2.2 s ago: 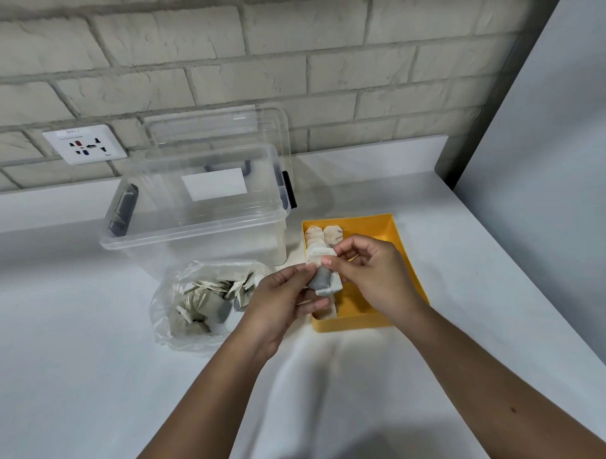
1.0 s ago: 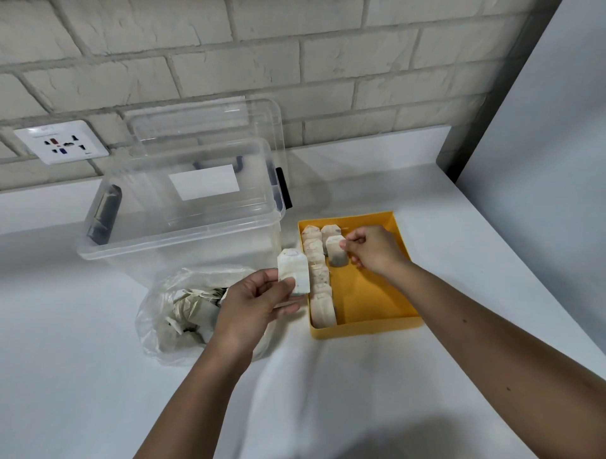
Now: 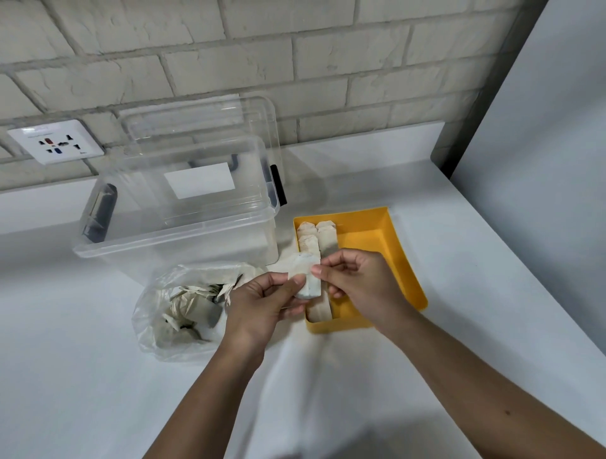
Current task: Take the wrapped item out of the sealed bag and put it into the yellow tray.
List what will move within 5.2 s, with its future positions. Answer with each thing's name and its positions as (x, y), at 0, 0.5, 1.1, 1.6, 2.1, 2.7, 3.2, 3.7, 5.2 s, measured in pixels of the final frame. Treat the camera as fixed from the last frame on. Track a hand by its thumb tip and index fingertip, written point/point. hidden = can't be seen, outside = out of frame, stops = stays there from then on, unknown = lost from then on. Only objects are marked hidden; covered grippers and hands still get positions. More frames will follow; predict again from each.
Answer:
white tea bag: (306, 275) (340, 257) (330, 248) (329, 246) (329, 244) hidden hidden hidden hidden
white tea bag: hidden (289, 268) (291, 272) (303, 260) (335, 264) (330, 256) (321, 259) stops
left hand: (302, 280)/(299, 280) (285, 272)/(287, 273) (285, 278)/(286, 277) (295, 262)/(300, 262) (286, 263)/(291, 262) (233, 258)/(239, 257) (196, 291)/(199, 287) (196, 291)/(204, 282) (177, 293)/(180, 301)
right hand: (313, 269)/(318, 268) (345, 251)/(348, 253) (335, 241)/(340, 242) (310, 263)/(311, 260) (339, 262)/(344, 263) (322, 241)/(335, 223) (228, 305)/(226, 296) (229, 303)/(229, 291) (239, 285)/(236, 288)

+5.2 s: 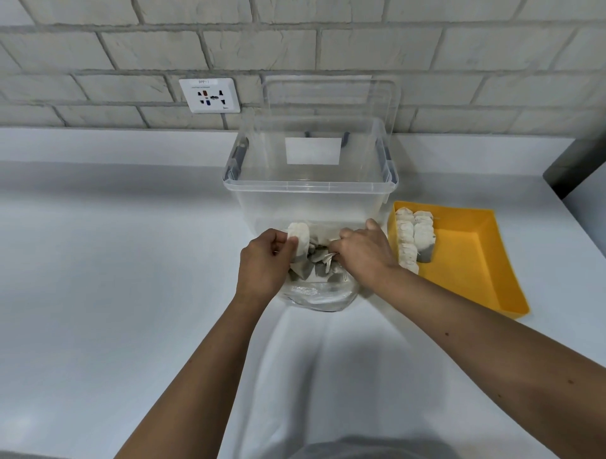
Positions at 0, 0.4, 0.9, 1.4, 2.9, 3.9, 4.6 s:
white tea bag: hidden (327, 270) (334, 262) (328, 253) hidden hidden hidden
white tea bag: hidden hidden hidden hidden (325, 249) (306, 247) (376, 241)
left hand: (295, 237)/(293, 245) (297, 241)/(296, 250) (301, 243)/(302, 250) (313, 237)/(323, 250) (313, 240)/(317, 242) (298, 246)/(300, 246) (370, 237)/(374, 239)
right hand: (337, 248)/(331, 250) (336, 270)/(334, 269) (338, 247)/(338, 252) (327, 231)/(330, 236) (329, 235)/(332, 239) (326, 279)/(321, 273) (445, 239)/(448, 236)

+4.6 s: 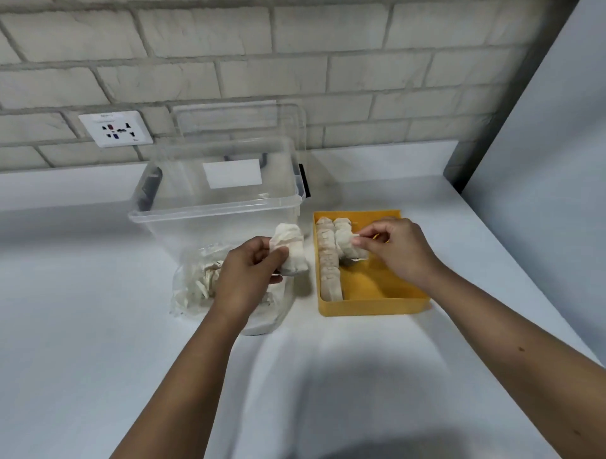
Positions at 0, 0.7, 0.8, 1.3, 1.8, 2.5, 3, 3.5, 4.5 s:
white tea bag: (290, 253) (306, 266) (305, 266) (314, 266) (329, 268) (346, 288) (344, 290) (344, 290) (348, 271)
white tea bag: (352, 246) (348, 259) (348, 258) (348, 256) (348, 256) (348, 256) (348, 256) (348, 256) hidden
left hand: (281, 250)/(285, 251) (300, 260)/(303, 260) (299, 261)/(304, 261) (309, 261)/(313, 261) (323, 262)/(322, 267) (305, 259)/(306, 262) stops
right hand: (352, 241)/(354, 239) (352, 253)/(357, 250) (350, 250)/(355, 248) (342, 234)/(349, 234) (333, 264)/(337, 250) (361, 275)/(364, 273) (350, 257)/(356, 254) (346, 293)/(350, 283) (346, 266)/(354, 259)

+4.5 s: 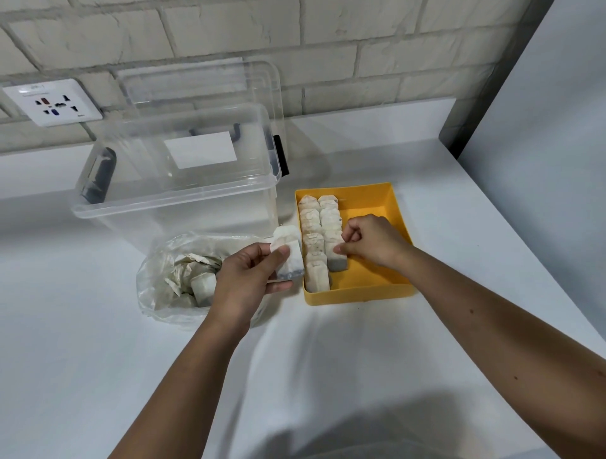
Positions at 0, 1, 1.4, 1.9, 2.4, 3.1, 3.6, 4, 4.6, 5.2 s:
white tea bag: hidden (284, 264) (284, 264) (315, 256) (347, 268) (338, 269) stops
white tea bag: (288, 257) (349, 266) (337, 258) (337, 255) (336, 251) hidden hidden hidden hidden hidden
white tea bag: hidden hidden hidden hidden hidden hidden hidden (222, 265) (227, 262) (151, 281)
left hand: (286, 249)/(290, 253) (281, 251)/(288, 252) (282, 252)/(287, 255) (313, 243)/(318, 244) (269, 245)/(272, 242) (186, 242)/(189, 240) (197, 271)/(205, 271) (199, 279)/(206, 273) (223, 274)/(222, 270) (149, 281)/(149, 278)
right hand: (334, 250)/(342, 241) (353, 254)/(355, 256) (340, 248)/(345, 247) (318, 258)/(324, 251) (348, 272)/(357, 271) (276, 239)/(277, 236) (213, 268)/(227, 255) (223, 253)/(232, 254) (236, 249)/(236, 250) (205, 268)/(208, 260)

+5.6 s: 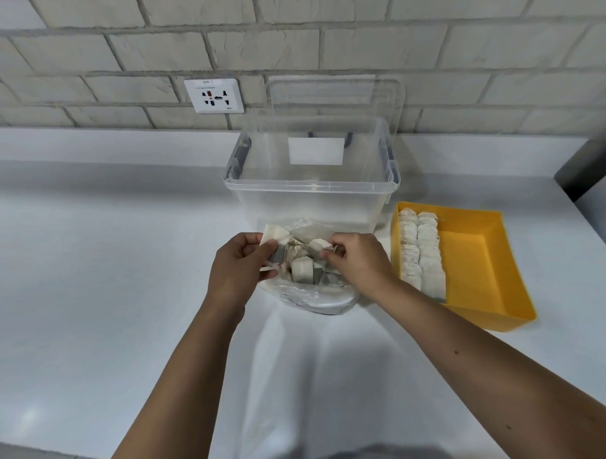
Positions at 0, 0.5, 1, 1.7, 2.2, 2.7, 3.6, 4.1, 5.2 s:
white tea bag: (320, 248) (326, 258) (282, 244) (297, 244) hidden hidden hidden hidden hidden
white tea bag: hidden hidden hidden (318, 266) (317, 248) (281, 249) (368, 252) (393, 264) (416, 263)
white tea bag: hidden hidden hidden hidden hidden hidden (444, 254) (442, 291) (443, 292)
left hand: (272, 242)/(272, 243) (312, 248)/(316, 248) (275, 242)/(278, 241) (289, 238)/(291, 237) (312, 243)/(315, 249) (270, 243)/(273, 246) (359, 243)/(359, 249) (386, 255)/(385, 261) (409, 259)/(407, 259)
right hand: (320, 250)/(330, 258) (334, 258)/(342, 263) (320, 247)/(321, 246) (323, 265)/(326, 259) (319, 245)/(328, 246) (302, 246)/(308, 241) (457, 248)/(465, 250) (445, 284)/(453, 284) (426, 256)/(434, 262)

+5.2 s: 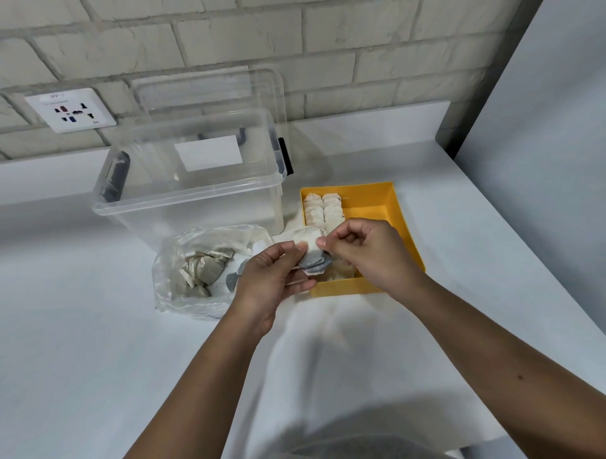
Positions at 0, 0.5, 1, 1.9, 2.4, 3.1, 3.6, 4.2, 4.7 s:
white tea bag: hidden hidden hidden hidden (314, 239) (315, 235) (327, 229) (354, 211) (351, 211)
white tea bag: hidden hidden (297, 250) (311, 249) (362, 207) (349, 206) (349, 196) (349, 196) hidden
white tea bag: (312, 249) (317, 250) (352, 242) hidden hidden hidden hidden hidden hidden
left hand: (306, 246)/(306, 246) (306, 244)/(314, 249) (295, 249)/(298, 252) (307, 245)/(314, 249) (312, 236)/(306, 240) (307, 234)/(308, 233) (320, 232)/(322, 232) (305, 238)/(309, 236) (291, 238)/(297, 234)
right hand: (317, 241)/(326, 245) (317, 245)/(324, 246) (352, 240)/(360, 243) (328, 244)/(326, 242) (364, 204)/(371, 208) (354, 199)/(360, 204) (329, 232)/(335, 227) (362, 207)/(365, 211) (355, 205)/(364, 201)

